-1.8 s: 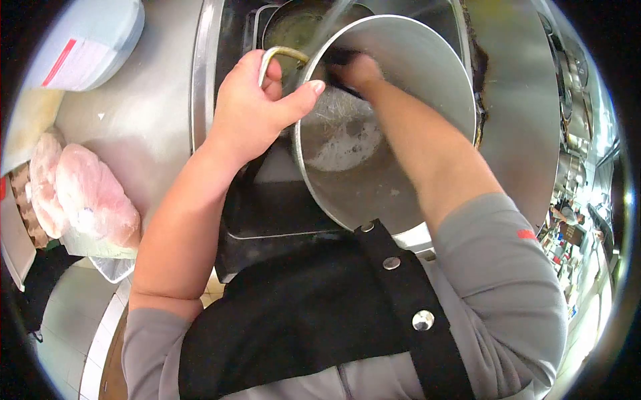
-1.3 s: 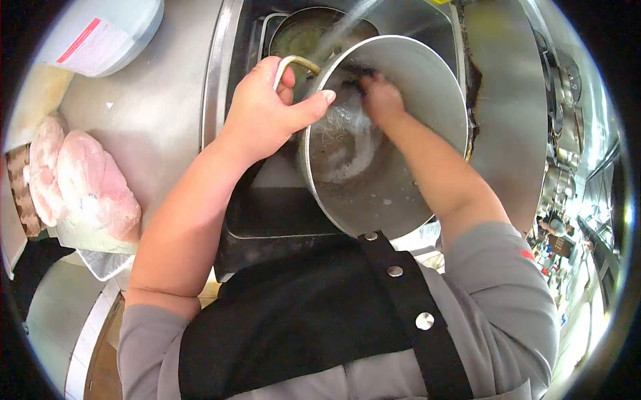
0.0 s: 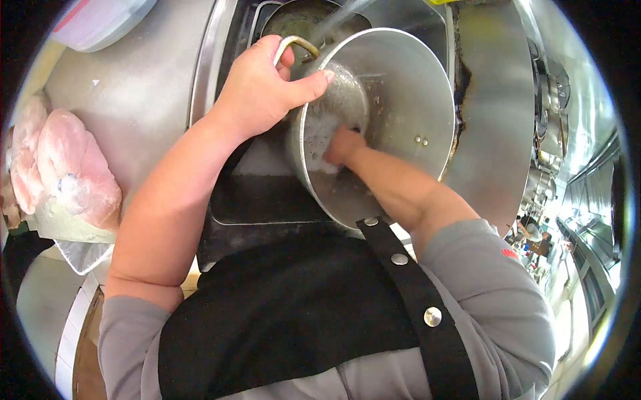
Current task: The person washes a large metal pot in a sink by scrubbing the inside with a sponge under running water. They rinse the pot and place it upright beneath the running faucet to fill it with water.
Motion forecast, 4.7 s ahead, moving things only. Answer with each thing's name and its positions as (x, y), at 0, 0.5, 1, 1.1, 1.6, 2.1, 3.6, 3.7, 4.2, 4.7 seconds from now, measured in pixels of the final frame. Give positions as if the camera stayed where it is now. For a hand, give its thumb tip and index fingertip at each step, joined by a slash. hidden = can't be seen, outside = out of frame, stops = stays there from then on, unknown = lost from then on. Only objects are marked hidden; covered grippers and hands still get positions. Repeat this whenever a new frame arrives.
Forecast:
large metal pot: (373, 128) (356, 136) (362, 133) (361, 134) (364, 130) (367, 133) (383, 144) (382, 142) (370, 146) (366, 113)
dark scouring sponge: (346, 138) (362, 101) (368, 98) (369, 99) (377, 97) (386, 95) (354, 73) (361, 71) hidden hidden
left hand: (330, 77)/(292, 69) (325, 82)/(294, 68) (319, 81)/(296, 60) (321, 85)/(297, 65) (324, 81)/(295, 61) (323, 82)/(294, 65) (323, 61)/(291, 68) (307, 50)/(291, 63) (291, 51)/(282, 64) (297, 19)/(286, 32)
right hand: (330, 153)/(341, 136) (370, 126)/(366, 112) (367, 107)/(359, 91) (370, 116)/(368, 101) (284, 150)/(282, 155) (392, 115)/(389, 109) (377, 55)/(365, 34) (399, 55)/(373, 24) unknown

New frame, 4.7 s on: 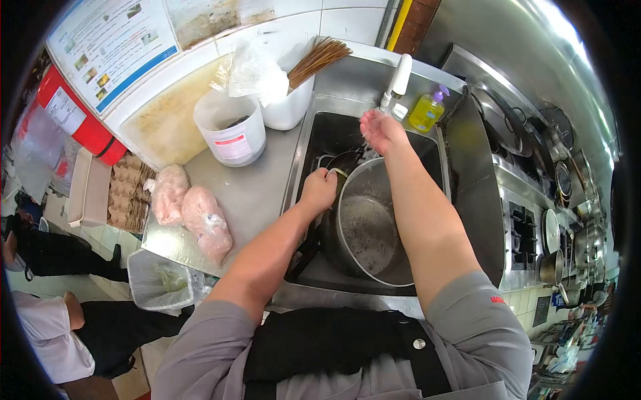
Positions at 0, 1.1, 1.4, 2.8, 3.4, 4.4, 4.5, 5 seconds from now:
large metal pot: (376, 222) (378, 186) (378, 186) (378, 177) (378, 178) (379, 190) stops
left hand: (332, 171)/(329, 179) (315, 156)/(314, 161) (314, 157)/(316, 161) (337, 180)/(322, 164) (340, 165)/(329, 152) (340, 188)/(327, 169) (343, 182)/(321, 167) (335, 157)/(317, 146)
right hand: (376, 110)/(369, 112) (379, 112)/(366, 113) (354, 128)/(346, 141) (353, 129)/(348, 133) (341, 131)/(340, 131) (372, 129)/(369, 132) (370, 126)/(365, 134) (374, 125)/(368, 124)

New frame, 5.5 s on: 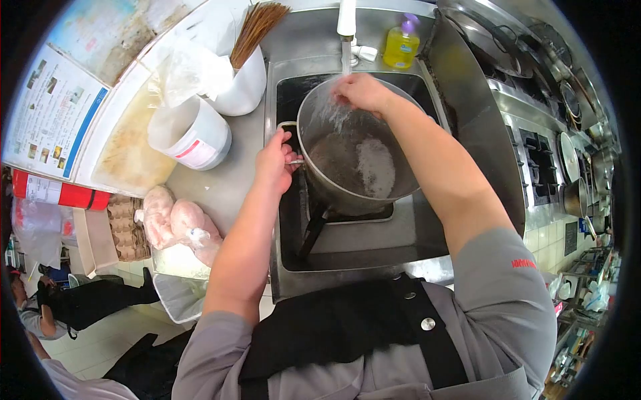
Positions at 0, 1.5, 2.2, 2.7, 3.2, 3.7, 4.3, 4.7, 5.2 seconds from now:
large metal pot: (361, 144) (379, 167) (359, 146) (345, 154) (370, 155) (359, 147) (342, 148) (347, 148) (351, 146)
left hand: (280, 130)/(288, 137) (291, 91)/(296, 98) (476, 189)/(473, 175) (453, 250)/(455, 233) (462, 164)/(448, 161) (276, 120)/(282, 127) (272, 172)/(283, 176) (277, 157)/(284, 164) (287, 124)/(272, 113)
right hand: (338, 87)/(337, 91) (456, 148)/(443, 145) (398, 180)/(393, 174) (359, 167)/(354, 167) (406, 170)/(404, 171) (423, 128)/(424, 126) (353, 78)/(340, 80) (352, 84)/(341, 87) (297, 106)/(290, 113)

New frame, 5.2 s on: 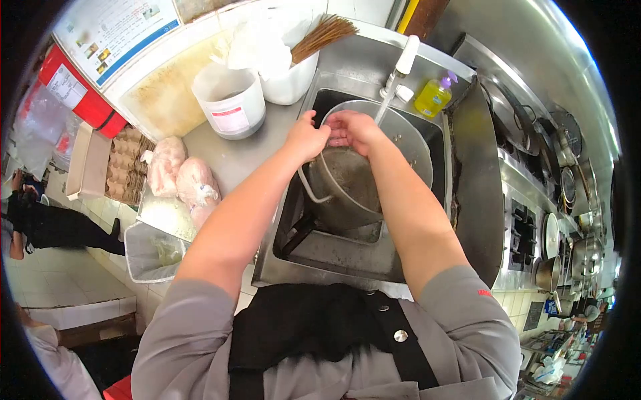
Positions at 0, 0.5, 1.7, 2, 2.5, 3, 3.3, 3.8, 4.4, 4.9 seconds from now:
large metal pot: (369, 164) (378, 159) (367, 158) (370, 159) (372, 164) (364, 163) (365, 161) (370, 159) (369, 179) (374, 194)
left hand: (322, 126)/(311, 113) (338, 164)/(316, 143) (322, 156)/(310, 140) (329, 144)/(319, 131) (333, 163)/(316, 136) (326, 122)/(322, 112) (322, 128)/(314, 127) (324, 153)/(316, 144) (320, 193)/(312, 169) (329, 197)/(323, 177)
right hand: (336, 114)/(326, 118) (364, 103)/(363, 107) (376, 95)/(370, 95) (385, 96)/(375, 97) (377, 91)/(367, 93) (384, 87)/(373, 88) (384, 95)/(373, 96) (363, 157)/(364, 159) (367, 185)/(367, 185) (322, 233)/(325, 232)

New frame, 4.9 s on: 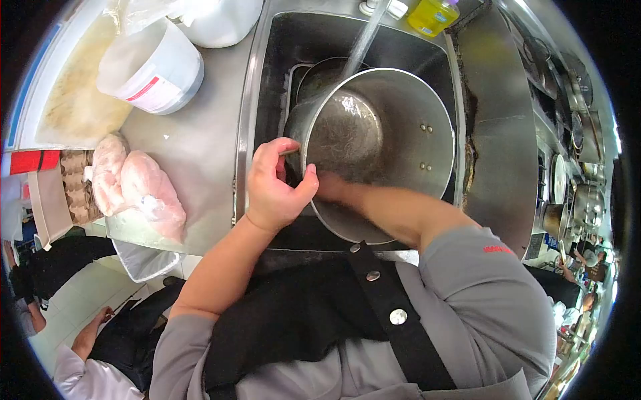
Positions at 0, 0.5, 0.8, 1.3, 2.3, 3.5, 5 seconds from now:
large metal pot: (373, 156) (377, 157) (377, 158) (380, 156) (381, 155) (379, 145) (377, 180)
left hand: (307, 167)/(294, 142) (312, 168)/(295, 147) (306, 171)/(291, 151) (306, 172)/(294, 154) (311, 175)/(295, 157) (310, 139)/(295, 126) (316, 142)/(304, 130)
right hand: (310, 186)/(314, 182) (327, 112)/(330, 106) (337, 137)/(339, 125) (358, 123)/(374, 123) (367, 137)/(372, 119) (362, 112)/(357, 116) (443, 168)/(436, 149)

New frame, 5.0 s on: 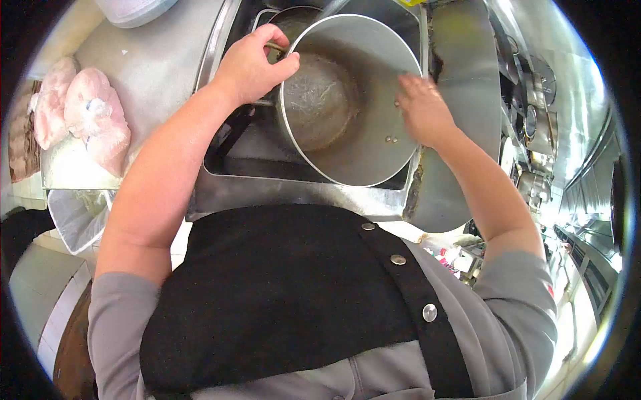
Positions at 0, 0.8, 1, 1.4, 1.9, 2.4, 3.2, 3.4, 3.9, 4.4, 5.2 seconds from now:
large metal pot: (351, 102) (344, 69) (355, 68) (351, 55) (370, 25) (354, 53) (359, 53) (358, 53) (357, 53) (353, 53) (370, 60)
left hand: (293, 57)/(281, 47) outside outside/(277, 0) outside/(265, 1) outside outside (303, 16)/(301, 15) (303, 10)/(297, 10) (278, 12)/(281, 12) outside outside
right hand: (408, 111)/(402, 93) (428, 132)/(438, 125) (441, 110)/(423, 108) (438, 61)/(432, 68) (508, 33)/(502, 39) (459, 58)/(453, 55) (459, 59)/(450, 55) (459, 55)/(449, 51) (457, 54)/(447, 51) (451, 53)/(442, 50) (434, 128)/(424, 130)

